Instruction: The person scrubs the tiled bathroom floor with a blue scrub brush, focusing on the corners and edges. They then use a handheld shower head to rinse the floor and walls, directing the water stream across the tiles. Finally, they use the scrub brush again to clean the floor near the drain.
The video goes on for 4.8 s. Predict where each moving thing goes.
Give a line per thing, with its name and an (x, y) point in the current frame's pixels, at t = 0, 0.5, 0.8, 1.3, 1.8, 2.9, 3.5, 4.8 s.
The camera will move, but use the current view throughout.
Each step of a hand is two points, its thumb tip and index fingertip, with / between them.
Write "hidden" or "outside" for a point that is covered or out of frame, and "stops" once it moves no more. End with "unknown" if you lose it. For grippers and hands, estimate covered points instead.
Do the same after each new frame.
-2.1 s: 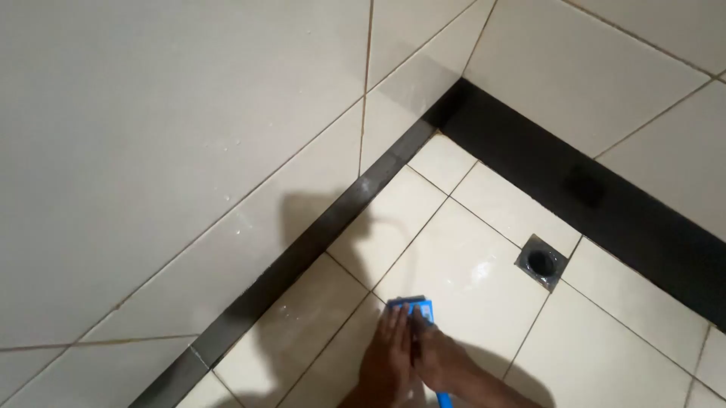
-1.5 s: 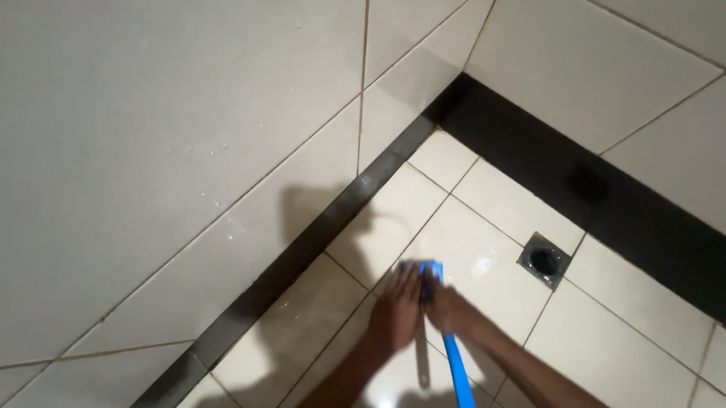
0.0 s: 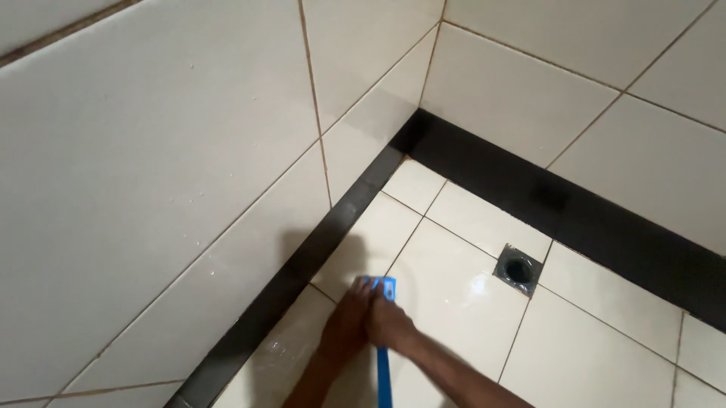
blue long-handled scrub brush: (382, 343) (385, 347) (387, 342) (389, 352) (385, 349) (398, 351) (392, 366) (394, 382)
left hand: (372, 301)/(377, 272) (371, 303)/(371, 272) (375, 327)/(373, 297) (374, 316)/(373, 285) (378, 310)/(375, 281) (369, 319)/(361, 290) (374, 350)/(369, 314) (371, 361)/(368, 328)
right hand: (369, 321)/(382, 293) (365, 331)/(375, 288) (365, 337)/(372, 288) (368, 347)/(372, 304) (377, 361)/(382, 319) (371, 324)/(374, 285) (370, 360)/(371, 312) (374, 373)/(368, 328)

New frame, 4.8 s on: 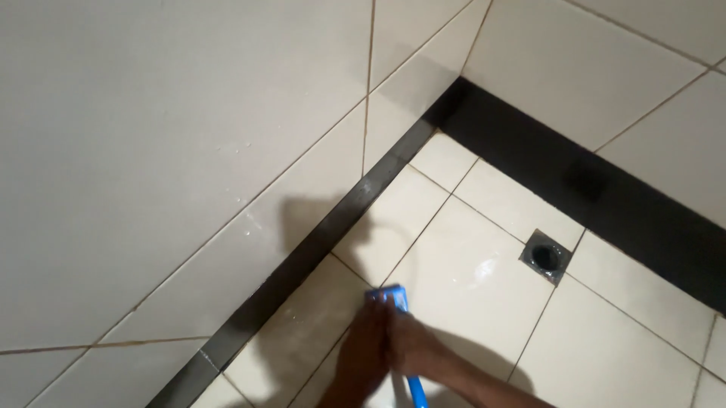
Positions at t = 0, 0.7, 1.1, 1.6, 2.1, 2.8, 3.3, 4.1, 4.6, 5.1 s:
blue long-handled scrub brush: (406, 354) (410, 357) (420, 329) (400, 358) (409, 334) (400, 322) (400, 337) (410, 325) (425, 357) (437, 341)
left hand: (385, 331)/(385, 300) (391, 346)/(387, 308) (397, 293)/(398, 263) (389, 354)/(382, 317) (391, 302)/(383, 271) (380, 285)/(377, 255) (376, 311)/(375, 281) (391, 288)/(391, 258) (413, 353)/(408, 319) (417, 306)/(420, 282)
right hand: (387, 343)/(384, 300) (390, 352)/(389, 321) (396, 294)/(405, 264) (384, 318)/(389, 275) (383, 315)/(388, 295) (380, 305)/(382, 261) (378, 316)/(377, 283) (385, 287)/(397, 258) (404, 328)/(417, 304) (418, 307)/(426, 279)

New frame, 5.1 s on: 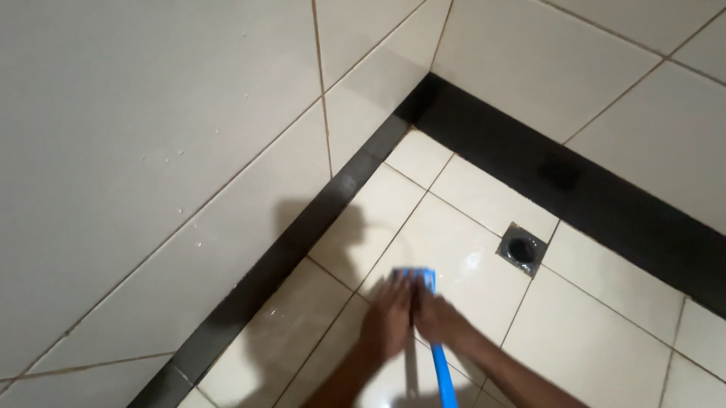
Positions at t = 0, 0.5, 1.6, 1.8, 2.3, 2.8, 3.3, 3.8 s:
blue long-handled scrub brush: (434, 339) (454, 330) (429, 362) (431, 341) (415, 367) (415, 329) (424, 334) (417, 369)
left hand: (412, 305)/(414, 280) (431, 289)/(438, 260) (405, 342)/(407, 308) (403, 303)/(406, 275) (394, 357)/(391, 320) (396, 292)/(393, 256) (397, 298)/(397, 272) (393, 355)/(389, 322)
right hand: (413, 304)/(420, 274) (433, 285)/(449, 259) (403, 357)/(421, 305) (406, 303)/(417, 272) (394, 361)/(402, 315) (390, 284)/(399, 261) (397, 302)/(401, 273) (396, 352)/(396, 316)

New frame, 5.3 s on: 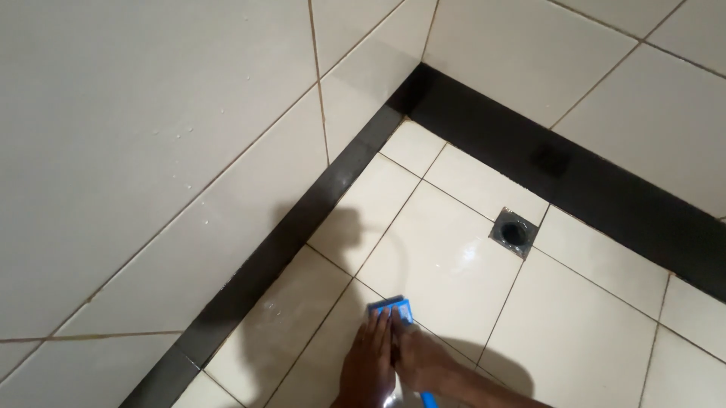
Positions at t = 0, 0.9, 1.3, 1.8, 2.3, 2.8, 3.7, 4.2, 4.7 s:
blue long-handled scrub brush: (412, 358) (424, 243) (485, 203) outside hidden hidden hidden hidden hidden
left hand: (389, 346)/(387, 313) (383, 195)/(379, 180) (423, 137)/(417, 118) outside unknown
right hand: (389, 351)/(400, 306) (418, 205)/(423, 194) (476, 151)/(481, 142) outside unknown

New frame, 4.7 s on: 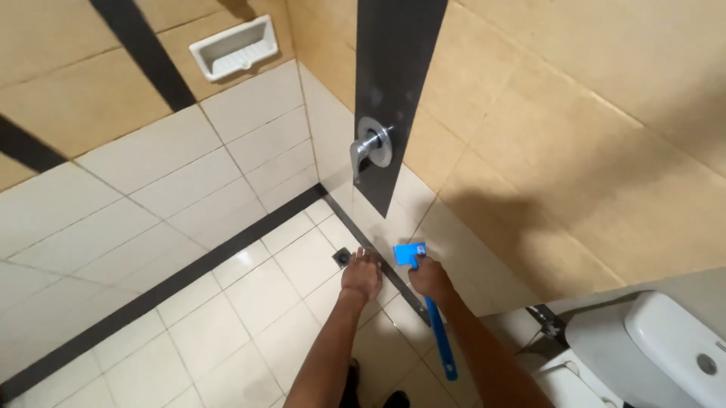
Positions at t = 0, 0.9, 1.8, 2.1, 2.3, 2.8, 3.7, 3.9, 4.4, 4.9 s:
blue long-handled scrub brush: (431, 304) (527, 397) outside outside (479, 378) (464, 336) (462, 330) (471, 331) (486, 348) (486, 348)
left hand: (380, 266)/(371, 252) (492, 343)/(484, 325) (559, 402)/(550, 381) (508, 381)/(500, 366) (476, 367)/(471, 354) (466, 348)/(462, 336) (469, 345)/(466, 331) (474, 350)/(471, 334) (521, 398)/(513, 377) (581, 338)/(570, 315)
right hand: (411, 269)/(417, 259) (513, 355)/(514, 351) (564, 401)/(564, 398) (498, 385)/(498, 387) (487, 366)/(485, 370) (472, 334)/(471, 337) (473, 334)/(464, 336) (483, 344)/(472, 346) (523, 364)/(509, 368) (560, 316)/(562, 317)

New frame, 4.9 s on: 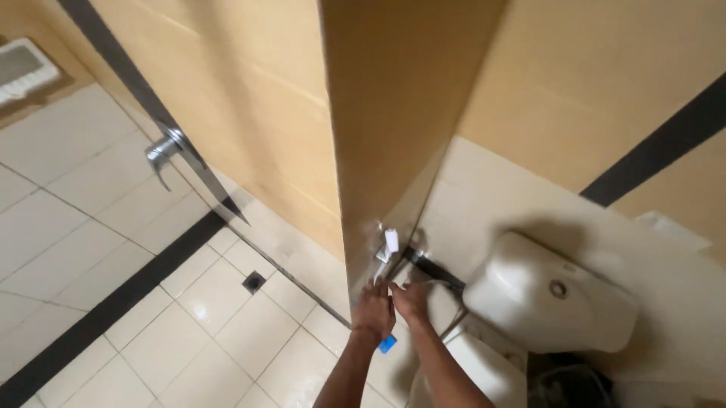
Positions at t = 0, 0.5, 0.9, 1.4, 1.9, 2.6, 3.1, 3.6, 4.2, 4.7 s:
white handheld sprayer with hose: (391, 243) (394, 245) (415, 251) (407, 291) (297, 345) outside outside outside outside outside
left hand: (391, 301)/(385, 282) (385, 285)/(381, 260) (389, 296)/(383, 269) (366, 317)/(355, 291) (264, 332)/(246, 310) outside outside outside outside outside
right hand: (391, 286)/(401, 287) (385, 259)/(405, 241) (398, 247)/(408, 250) (400, 274)/(404, 271) (305, 321)/(310, 317) outside outside outside outside outside

